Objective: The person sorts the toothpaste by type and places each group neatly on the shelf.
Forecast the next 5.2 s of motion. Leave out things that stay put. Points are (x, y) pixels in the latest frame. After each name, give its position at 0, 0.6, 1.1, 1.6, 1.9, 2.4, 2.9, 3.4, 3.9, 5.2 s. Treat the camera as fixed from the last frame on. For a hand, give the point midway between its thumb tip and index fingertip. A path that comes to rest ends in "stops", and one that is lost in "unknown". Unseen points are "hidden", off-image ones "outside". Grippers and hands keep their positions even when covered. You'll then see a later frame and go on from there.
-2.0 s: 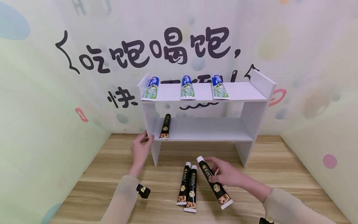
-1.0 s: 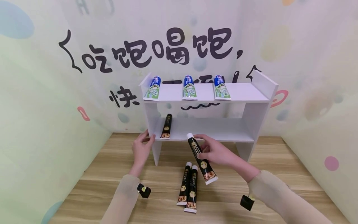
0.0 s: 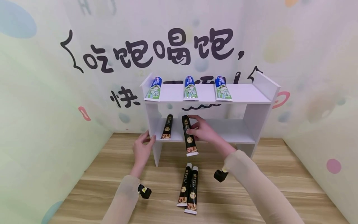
black toothpaste tube: (189, 135) (188, 126) stops
right hand: (187, 123) (187, 117) (187, 118) (187, 121) (187, 122) (187, 123) (187, 124) (187, 124) (187, 123) (195, 142)

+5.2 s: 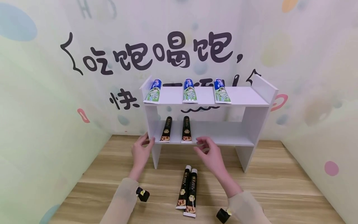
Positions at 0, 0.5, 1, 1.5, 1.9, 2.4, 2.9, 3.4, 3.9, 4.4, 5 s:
black toothpaste tube: (192, 193) (192, 193) (192, 193) (192, 193) (193, 193) (196, 195) (201, 194) (205, 185) (211, 169) (215, 146) (213, 131)
right hand: (194, 144) (195, 167) (192, 179) (190, 181) (189, 181) (190, 183) (194, 183) (198, 172) (205, 157) (213, 136) (213, 123)

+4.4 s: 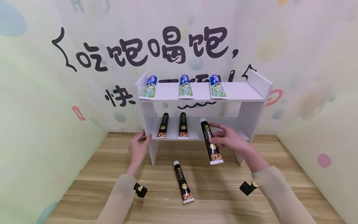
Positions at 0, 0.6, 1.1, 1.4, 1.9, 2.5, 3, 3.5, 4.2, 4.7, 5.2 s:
black toothpaste tube: (211, 142) (209, 127) (208, 124) (207, 124) (207, 125) (203, 125) stops
right hand: (209, 132) (209, 119) (209, 116) (206, 118) (205, 121) (202, 122) (202, 123) (202, 123) (201, 123) (203, 122) (194, 132)

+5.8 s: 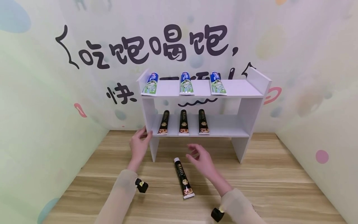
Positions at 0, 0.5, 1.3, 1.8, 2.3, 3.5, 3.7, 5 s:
black toothpaste tube: (183, 179) (183, 179) (183, 179) (182, 180) (182, 182) (191, 182) (193, 178) (212, 150)
right hand: (186, 151) (181, 158) (178, 164) (176, 168) (174, 170) (184, 169) (186, 165) (207, 136)

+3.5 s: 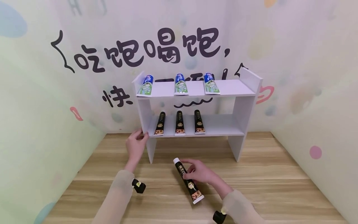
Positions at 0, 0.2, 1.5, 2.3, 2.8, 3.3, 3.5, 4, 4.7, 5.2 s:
black toothpaste tube: (189, 181) (190, 177) (208, 148) (215, 132) (217, 125) (220, 122) (220, 123) (222, 120) stops
right hand: (181, 168) (182, 165) (203, 135) (212, 118) (217, 113) (218, 112) (217, 113) (220, 114) stops

